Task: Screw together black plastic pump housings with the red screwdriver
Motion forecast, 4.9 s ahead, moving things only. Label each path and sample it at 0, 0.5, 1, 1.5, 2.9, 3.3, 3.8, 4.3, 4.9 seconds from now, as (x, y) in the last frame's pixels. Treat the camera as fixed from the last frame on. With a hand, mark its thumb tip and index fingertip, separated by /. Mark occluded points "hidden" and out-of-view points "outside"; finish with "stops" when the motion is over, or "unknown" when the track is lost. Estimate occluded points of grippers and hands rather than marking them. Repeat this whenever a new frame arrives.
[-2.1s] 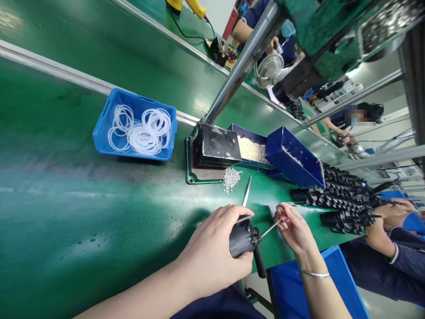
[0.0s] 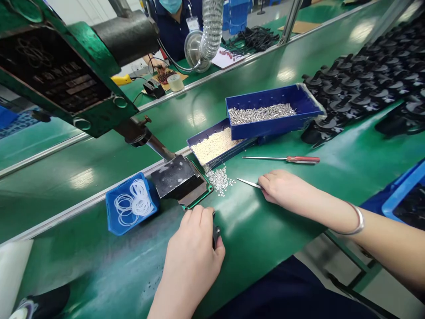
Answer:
metal tweezers: (256, 185) (246, 220) (229, 224) hidden (236, 219) (235, 224) (235, 221) (235, 223) (225, 213)
left hand: (210, 233)/(214, 221) (212, 233)/(217, 223) (214, 231)/(218, 224) (216, 231)/(222, 227) (210, 231)/(213, 216) (211, 231)/(214, 216) (210, 231)/(213, 216) (210, 231)/(213, 217) (210, 233)/(214, 222)
right hand: (266, 187)/(267, 191) (257, 218)/(260, 219) (251, 224)/(253, 230) unknown

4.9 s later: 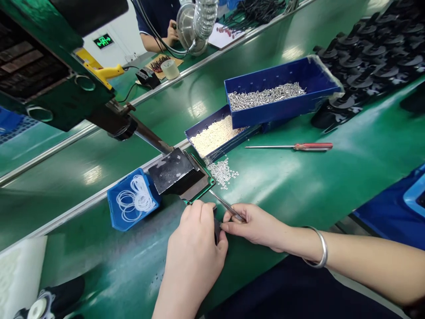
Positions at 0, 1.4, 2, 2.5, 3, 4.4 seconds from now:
black plastic pump housing: (216, 229) (217, 229) (217, 227) (216, 228) (217, 227) (191, 234)
metal tweezers: (228, 206) (219, 205) (221, 205) (245, 190) (231, 212) (229, 205)
left hand: (212, 228)/(216, 217) (213, 230)/(216, 219) (212, 227)/(215, 218) (211, 227)/(213, 217) (212, 225)/(214, 219) (195, 225)/(191, 211)
right hand: (220, 231)/(228, 227) (217, 225)/(222, 221) (218, 221)/(220, 220) (236, 204)/(230, 207) (222, 219)/(223, 223) (234, 213)/(231, 222)

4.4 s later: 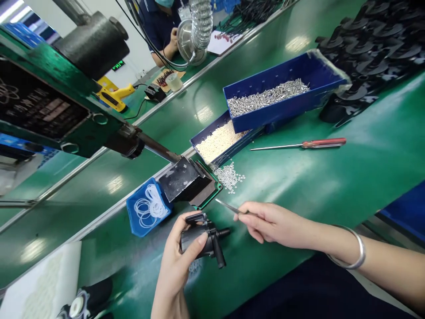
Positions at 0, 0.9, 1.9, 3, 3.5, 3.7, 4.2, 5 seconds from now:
black plastic pump housing: (201, 239) (205, 247) (209, 260) (222, 235) (219, 235) (219, 236) (216, 237) (215, 237)
metal tweezers: (236, 210) (239, 238) (247, 222) (259, 197) (229, 213) (222, 215) (212, 217) (211, 223)
left hand: (204, 231)/(200, 217) (206, 237)/(202, 219) (217, 247)/(210, 225) (219, 238)/(221, 219) (215, 234)/(218, 224) (214, 234)/(218, 223) (211, 234)/(214, 225) (211, 234)/(212, 225)
right hand: (241, 219)/(240, 227) (249, 243)/(249, 250) (252, 226)/(254, 240) (244, 208)/(240, 216) (218, 226)/(226, 229) (214, 227)/(222, 228) (210, 234)/(217, 232) (214, 239)/(214, 232)

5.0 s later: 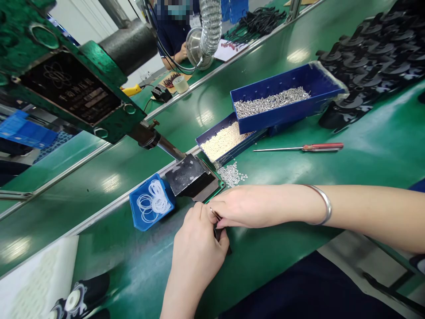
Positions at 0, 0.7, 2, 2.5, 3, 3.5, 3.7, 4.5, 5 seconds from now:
black plastic pump housing: (218, 231) (217, 235) (217, 228) (219, 226) (219, 228) (221, 226) (220, 225) (208, 239) (212, 242)
metal tweezers: (216, 215) hidden hidden (237, 193) (239, 193) (235, 195) (234, 194) (276, 190) (279, 193)
left hand: (214, 228)/(216, 220) (212, 230)/(216, 220) (215, 230)/(216, 219) (216, 230)/(216, 213) (217, 232)/(217, 215) (218, 229)/(219, 217) (217, 230)/(217, 216) (212, 243)/(206, 222) (213, 247)/(206, 226)
right hand: (219, 230)/(219, 224) (221, 224)/(225, 232) (223, 228)/(226, 228) (229, 211)/(230, 208) (230, 204)/(235, 209) (225, 206)/(231, 208) (225, 205)/(231, 207) (279, 187)/(260, 184) (221, 242)/(214, 223)

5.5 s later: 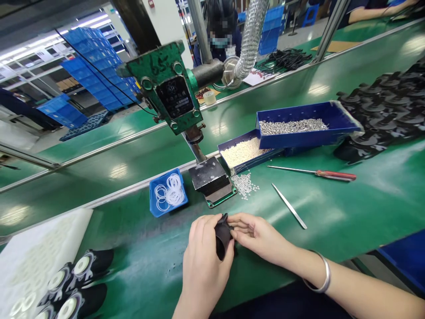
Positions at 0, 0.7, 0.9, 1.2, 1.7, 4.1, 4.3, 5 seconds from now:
black plastic pump housing: (223, 236) (230, 221) (229, 217) (228, 220) (217, 233) hidden (229, 220) (227, 222)
left hand: (226, 238)/(223, 219) (219, 237)/(212, 223) (226, 244)/(220, 228) (220, 247)/(218, 229) (218, 237)/(217, 238) unknown
right hand: (231, 234)/(225, 224) (235, 228)/(233, 205) (235, 229)/(230, 203) (231, 231)/(223, 207) (222, 250)/(213, 216) (275, 130)/(276, 125) (274, 131)/(276, 127) (229, 204)/(217, 212)

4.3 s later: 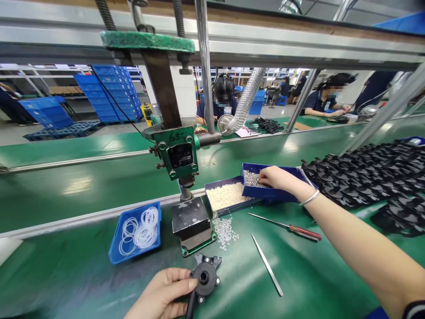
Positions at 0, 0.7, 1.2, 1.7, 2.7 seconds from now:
right hand: (257, 181)/(258, 178) (208, 258)/(194, 267) (213, 237)/(212, 240) (235, 240)/(237, 245) (187, 280)/(190, 281)

